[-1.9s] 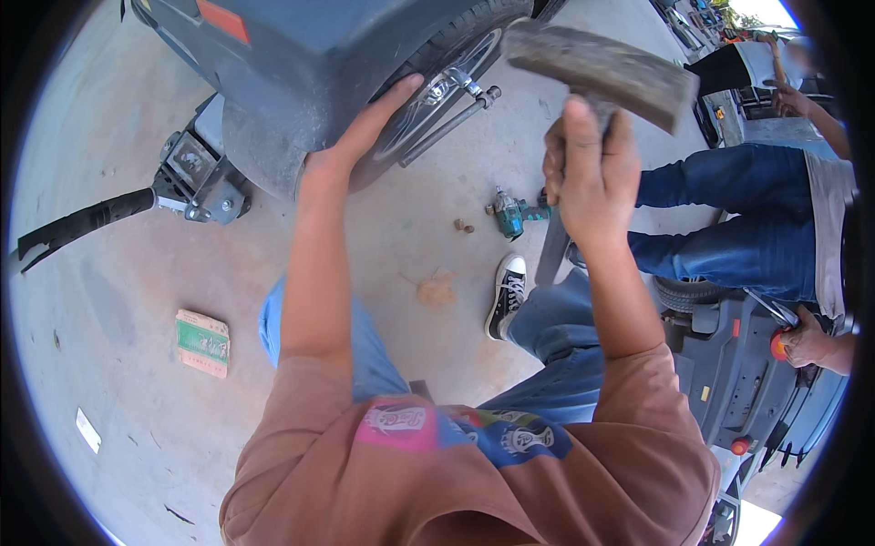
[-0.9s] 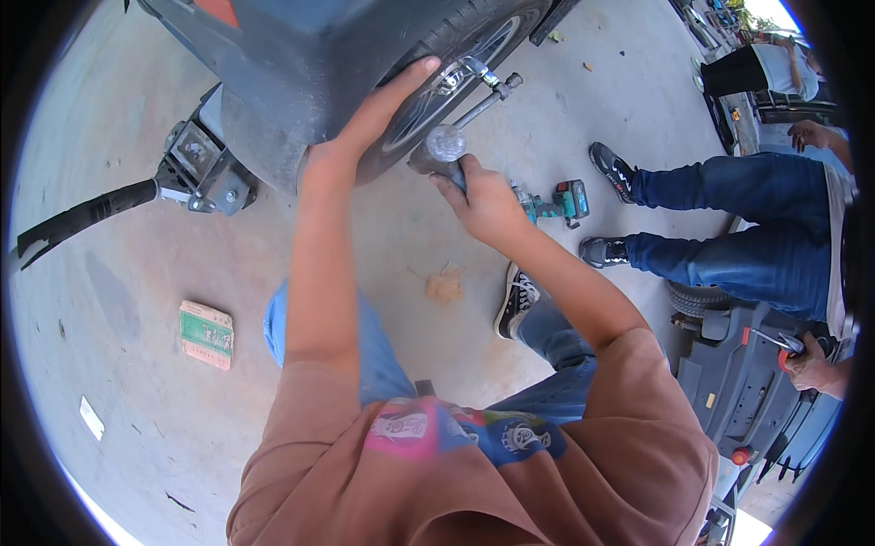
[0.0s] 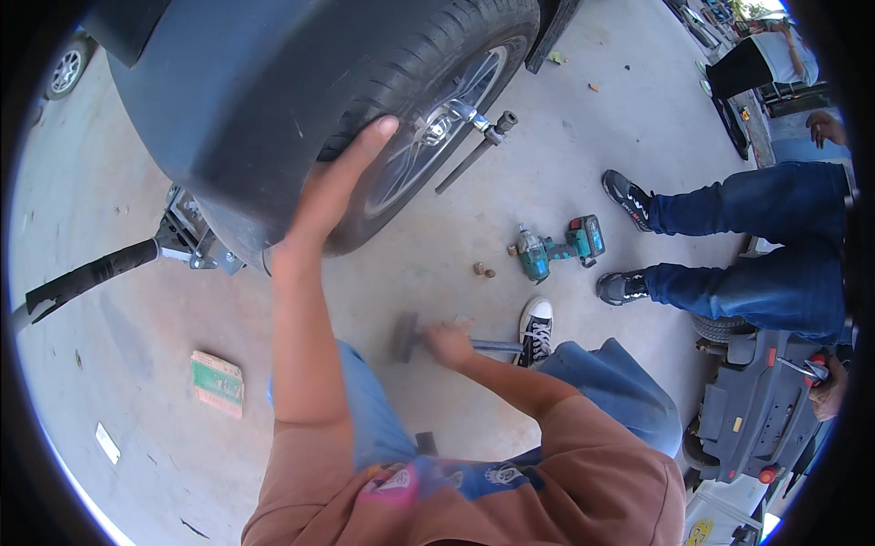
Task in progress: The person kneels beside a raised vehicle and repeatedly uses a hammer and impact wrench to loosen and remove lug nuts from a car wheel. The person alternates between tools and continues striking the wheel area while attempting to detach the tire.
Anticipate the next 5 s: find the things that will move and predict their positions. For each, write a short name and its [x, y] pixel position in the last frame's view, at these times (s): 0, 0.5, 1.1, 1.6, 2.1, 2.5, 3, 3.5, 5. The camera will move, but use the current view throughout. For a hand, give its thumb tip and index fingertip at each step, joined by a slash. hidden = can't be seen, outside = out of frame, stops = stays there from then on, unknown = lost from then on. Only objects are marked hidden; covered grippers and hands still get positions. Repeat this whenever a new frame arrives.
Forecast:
sliding T-handle wrench: [474, 154] [474, 154] [447, 85] [476, 121] [441, 160] [499, 98] [457, 139] [437, 165] [427, 102]
chrome deep socket: [465, 111] [465, 111] [440, 109] [426, 109] [439, 107] [444, 107] [434, 107] [443, 106] hidden
left hand: [391, 121]/[347, 95] [381, 116]/[301, 86] [355, 117]/[257, 74] [353, 111]/[260, 73] [358, 113]/[267, 67] unknown
right hand: [429, 342]/[429, 335] [467, 165]/[443, 198] [480, 101]/[483, 79] [527, 107]/[514, 106] [424, 221]/[405, 208] [519, 81]/[508, 81] [478, 161]/[461, 154] [448, 186]/[423, 166] [466, 125]/[466, 110]

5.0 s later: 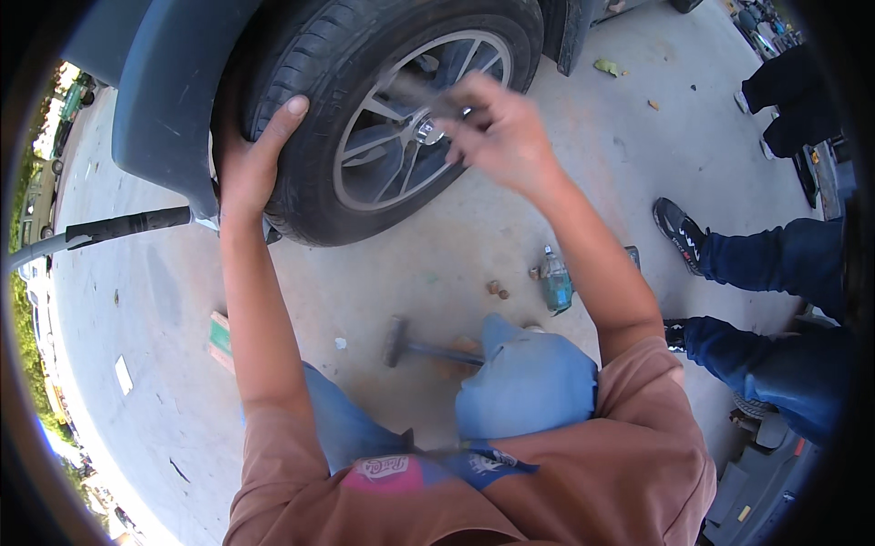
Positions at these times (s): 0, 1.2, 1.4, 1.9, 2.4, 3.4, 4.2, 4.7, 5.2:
steel-handled sledge hammer: [432, 351] [432, 351] [432, 351] [432, 351] [432, 351] [432, 351] [445, 351] [476, 354] [482, 360]
sliding T-handle wrench: [435, 101] [475, 146] [524, 115] [486, 209] [527, 257] [536, 368] [513, 411] stops
chrome deep socket: hidden [456, 106] [463, 105] [521, 169] [491, 274] [486, 312] [487, 317] [512, 342] [525, 336]
left hand: [304, 102]/[252, 67] [310, 99]/[254, 64] [310, 99]/[255, 64] [306, 92]/[250, 62] [301, 95]/[235, 76] [312, 144]/[275, 98] [410, 325]/[382, 313] [445, 350]/[420, 348] [442, 338]/[423, 338]
right hand: [455, 124]/[457, 107] [482, 164]/[469, 157] [530, 96]/[517, 100] [480, 218]/[476, 212] [538, 238]/[529, 241] [551, 327]/[553, 343] [482, 329]/[489, 316] [511, 344]/[525, 336] [525, 337]/[543, 333]

